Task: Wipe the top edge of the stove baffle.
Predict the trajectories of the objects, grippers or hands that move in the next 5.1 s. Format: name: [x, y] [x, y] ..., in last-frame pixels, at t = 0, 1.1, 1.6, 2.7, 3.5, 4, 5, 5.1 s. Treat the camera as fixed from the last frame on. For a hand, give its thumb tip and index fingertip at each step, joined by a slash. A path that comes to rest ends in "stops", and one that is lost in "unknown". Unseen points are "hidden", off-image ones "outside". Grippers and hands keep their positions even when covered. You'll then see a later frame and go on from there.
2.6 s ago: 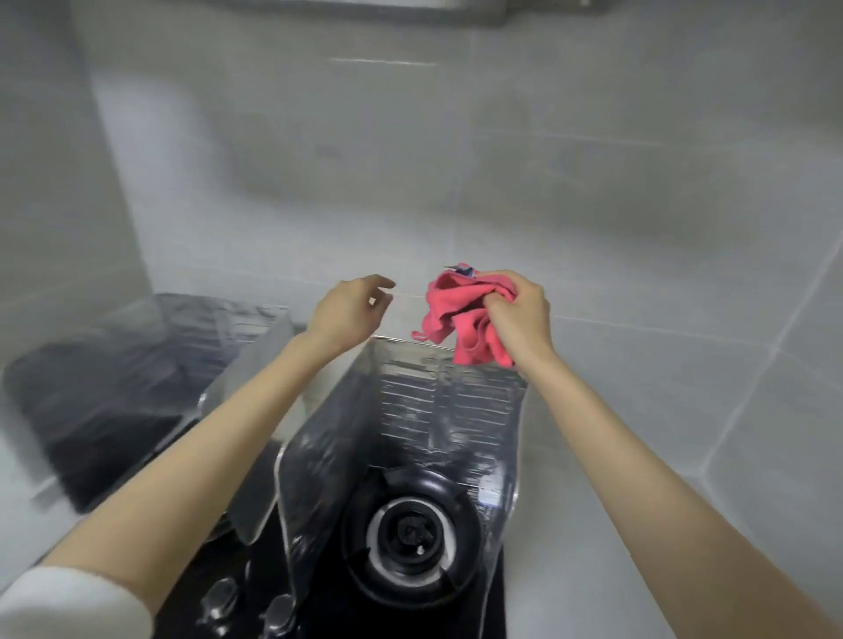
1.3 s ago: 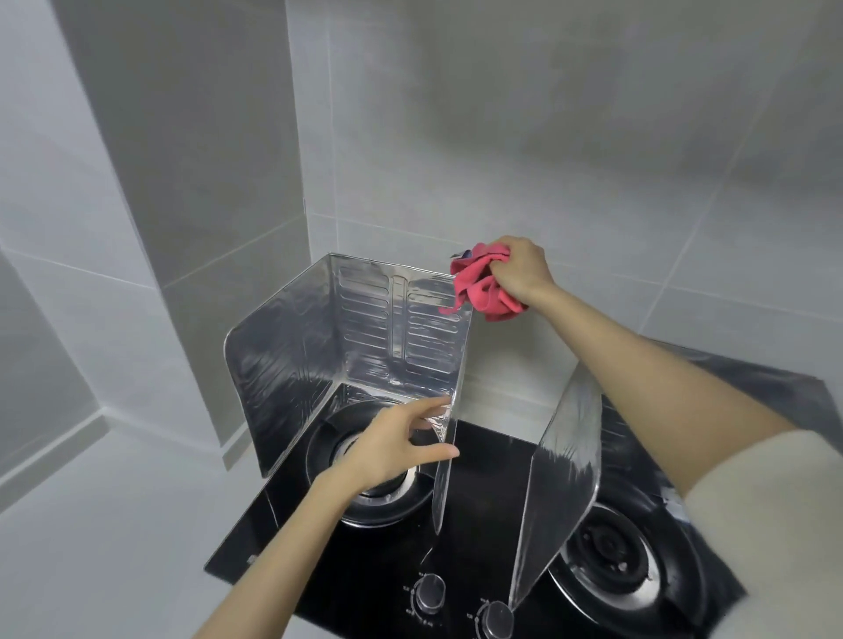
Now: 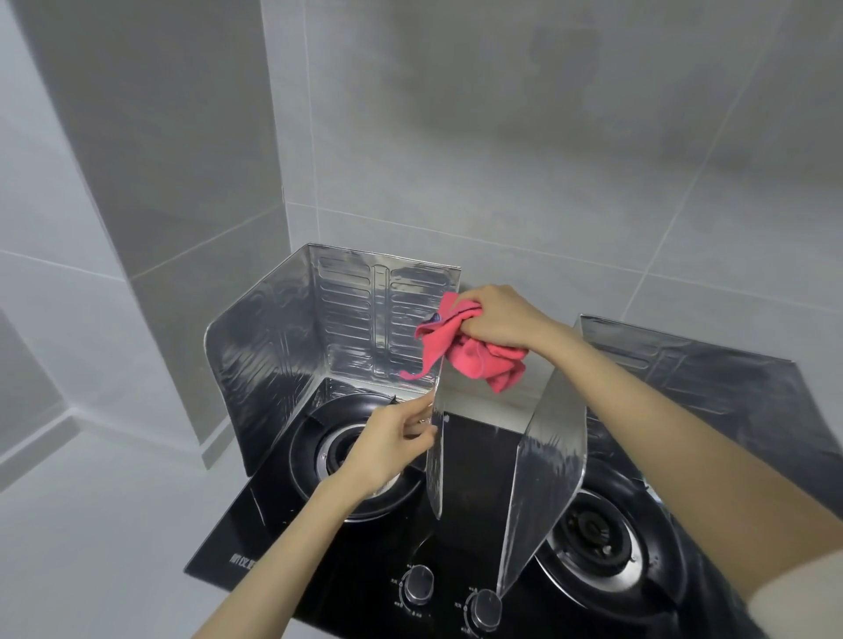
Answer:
pink-red cloth rag: [469, 343] [466, 333] [468, 313] [405, 253] [333, 225] [326, 245] [408, 260] [416, 261]
left hand: [427, 434]/[445, 395] [434, 435]/[443, 391] [430, 436]/[438, 391] [286, 278]/[293, 251] [286, 261]/[279, 242] [296, 253]/[299, 270] [297, 268]/[304, 273] [296, 269]/[304, 272]
right hand: [467, 324]/[439, 322] [467, 317]/[446, 312] [468, 283]/[442, 275] [426, 237]/[397, 216] [342, 209]/[319, 198] [327, 227]/[312, 222] [410, 257]/[406, 247] [419, 260]/[415, 249]

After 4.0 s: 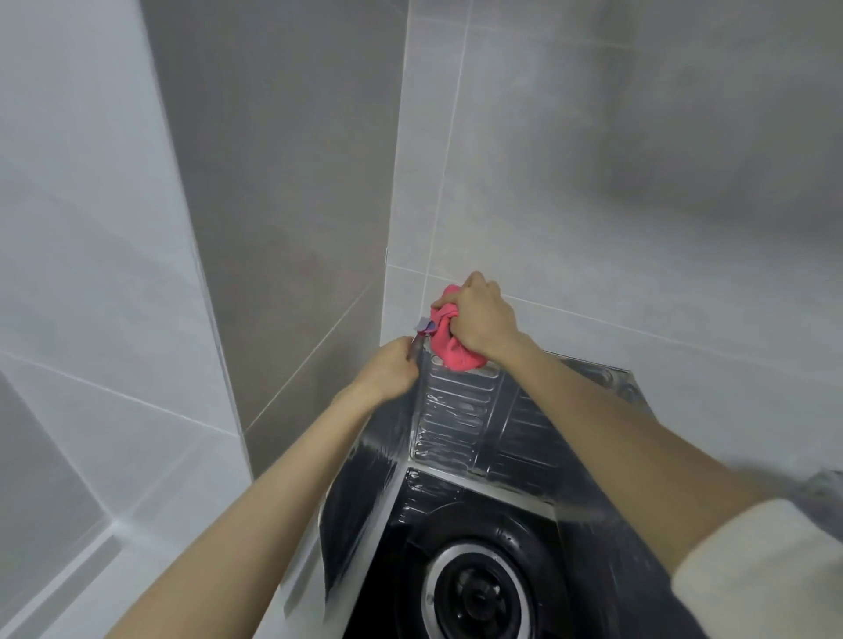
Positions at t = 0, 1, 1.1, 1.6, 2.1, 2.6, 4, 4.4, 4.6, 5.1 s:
pink-red cloth rag: [452, 332] [561, 360] [571, 361] [581, 355] [462, 303] [417, 351] [438, 311] [419, 353] [408, 399] [381, 472]
left hand: [416, 344]/[415, 363] [414, 360]/[417, 363] [413, 361]/[417, 361] [416, 357]/[415, 352] [402, 413]/[383, 382] [393, 568]/[399, 517] [362, 530]/[337, 578] [364, 534]/[347, 583] stops
right hand: [457, 311]/[433, 300] [566, 358]/[555, 340] [578, 362]/[566, 343] [596, 330]/[570, 319] [485, 289]/[450, 272] [418, 335]/[399, 324] [459, 292]/[432, 273] [441, 335]/[404, 316] [418, 375]/[383, 362] [382, 450]/[347, 447]

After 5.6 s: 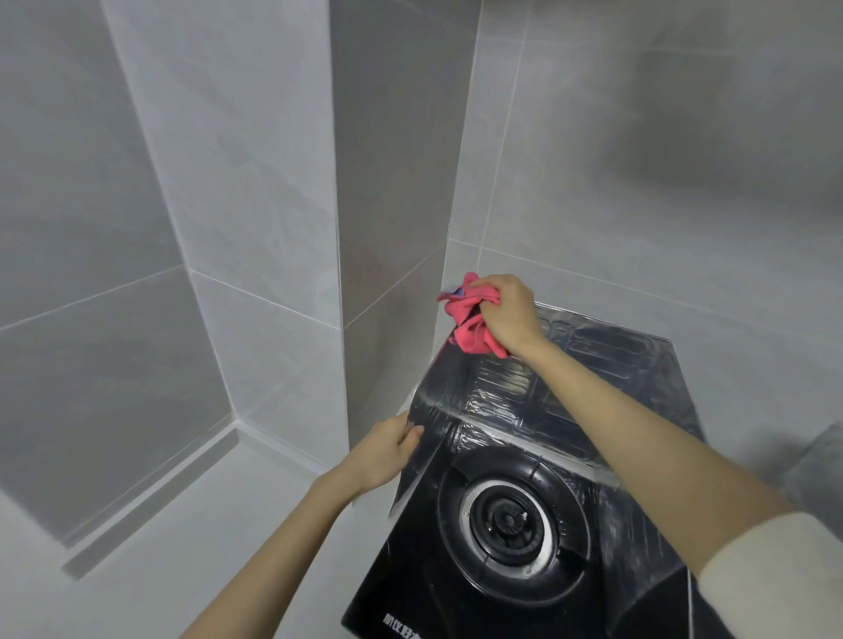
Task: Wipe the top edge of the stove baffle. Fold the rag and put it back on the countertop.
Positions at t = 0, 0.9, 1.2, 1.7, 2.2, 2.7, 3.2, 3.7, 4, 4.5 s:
pink-red cloth rag: [473, 318] [507, 311] [491, 344] [335, 358] [247, 452] [191, 480] [194, 478] [164, 507] [180, 473] [223, 476]
left hand: [424, 423]/[420, 441] [445, 339]/[444, 307] [415, 348]/[421, 337] [267, 357]/[268, 330] [148, 451]/[160, 446] [143, 496]/[146, 494] [133, 413]/[129, 423] [126, 374]/[107, 390] [92, 422]/[65, 428] [199, 494]/[217, 431]
right hand: [492, 306]/[464, 292] [553, 276]/[546, 258] [535, 297]/[527, 279] [386, 324]/[375, 339] [292, 380]/[274, 382] [217, 406]/[202, 409] [280, 462]/[278, 467] [243, 475]/[252, 479] [226, 414]/[230, 421] [192, 397]/[189, 403]

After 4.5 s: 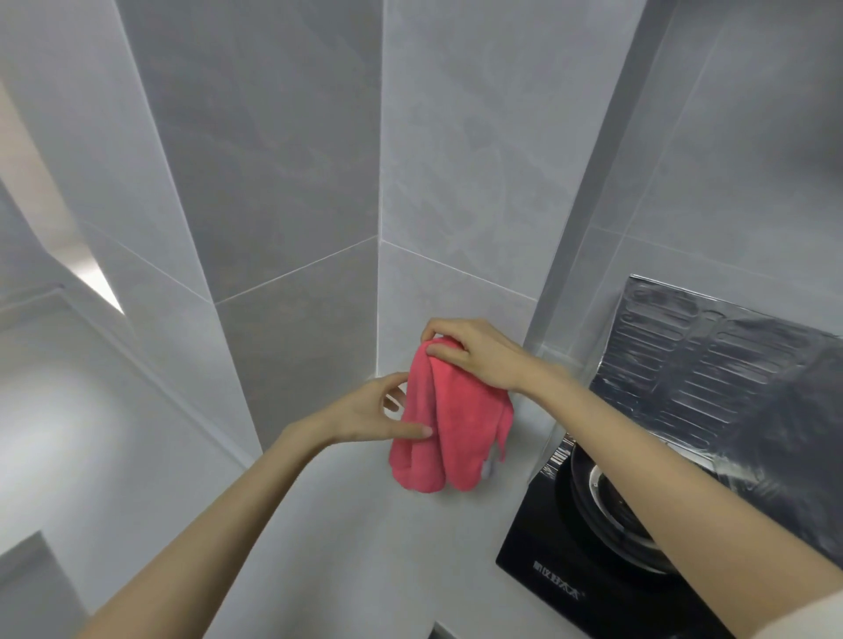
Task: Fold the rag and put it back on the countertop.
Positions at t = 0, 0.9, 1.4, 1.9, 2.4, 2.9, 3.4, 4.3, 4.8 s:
pink-red cloth rag: [448, 416] [407, 416] [401, 438] [398, 445] [403, 423] [401, 440] [391, 442] [368, 408] [377, 414]
left hand: [429, 429]/[428, 380] [384, 406]/[359, 397] [382, 421]/[379, 398] [351, 431]/[344, 424] [357, 405]/[345, 428] [384, 402]/[396, 424] [388, 402]/[394, 411] [350, 364]/[371, 371] [366, 385]/[364, 377]
right hand: [427, 347]/[423, 352] [475, 377]/[455, 371] [481, 384]/[452, 371] [485, 384]/[459, 387] [457, 380]/[455, 383] [423, 416]/[405, 412] [443, 440]/[421, 416] [407, 400]/[377, 425] [415, 420]/[406, 405]

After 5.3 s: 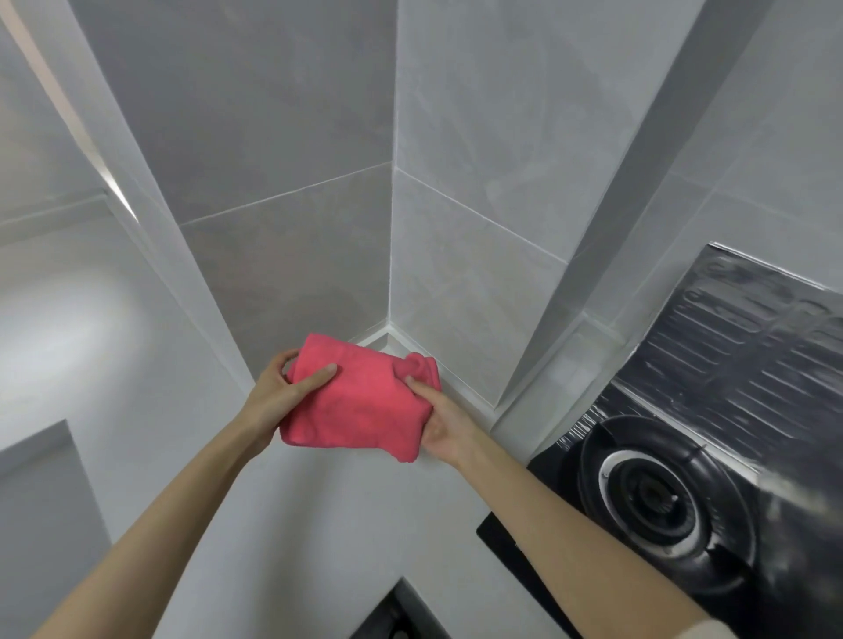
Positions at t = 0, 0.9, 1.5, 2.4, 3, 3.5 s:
pink-red cloth rag: [360, 398] [224, 448] [54, 444] outside outside [3, 248]
left hand: [340, 366]/[316, 348] [190, 407]/[190, 392] outside outside outside outside
right hand: [398, 378]/[406, 359] [277, 419]/[279, 395] [118, 395]/[114, 373] outside outside [36, 216]/[39, 215]

